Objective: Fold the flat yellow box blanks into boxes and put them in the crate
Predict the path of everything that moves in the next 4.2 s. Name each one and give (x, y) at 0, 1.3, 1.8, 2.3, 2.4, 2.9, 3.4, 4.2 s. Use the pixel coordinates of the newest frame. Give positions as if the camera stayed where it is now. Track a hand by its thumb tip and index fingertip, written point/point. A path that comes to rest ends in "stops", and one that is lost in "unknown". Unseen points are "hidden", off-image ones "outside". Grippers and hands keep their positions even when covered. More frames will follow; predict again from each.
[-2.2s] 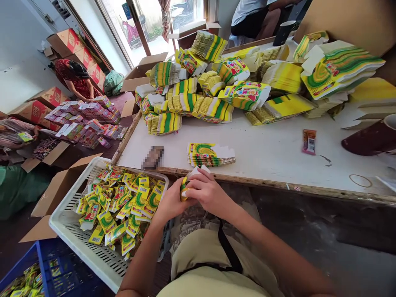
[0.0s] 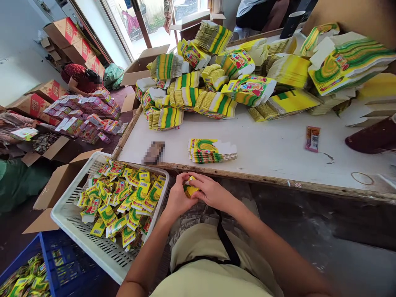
yellow and green printed box: (191, 187) (149, 180) hidden hidden hidden hidden hidden hidden
yellow and green box blank: (210, 146) (204, 145) (188, 162) (183, 175) (185, 175) (183, 174) (188, 177) (188, 188)
left hand: (195, 196)/(189, 176) (159, 185)/(147, 172) (190, 184)/(183, 166) (180, 181)/(180, 170) (186, 181)/(183, 175) (191, 182)/(184, 167) (184, 176)/(184, 176) (197, 202)/(192, 179)
right hand: (191, 192)/(186, 186) (205, 154)/(207, 145) (192, 173)/(197, 159) (184, 190)/(185, 176) (190, 184)/(188, 178) (188, 184)/(180, 174) (188, 186)/(186, 182) (196, 190)/(191, 187)

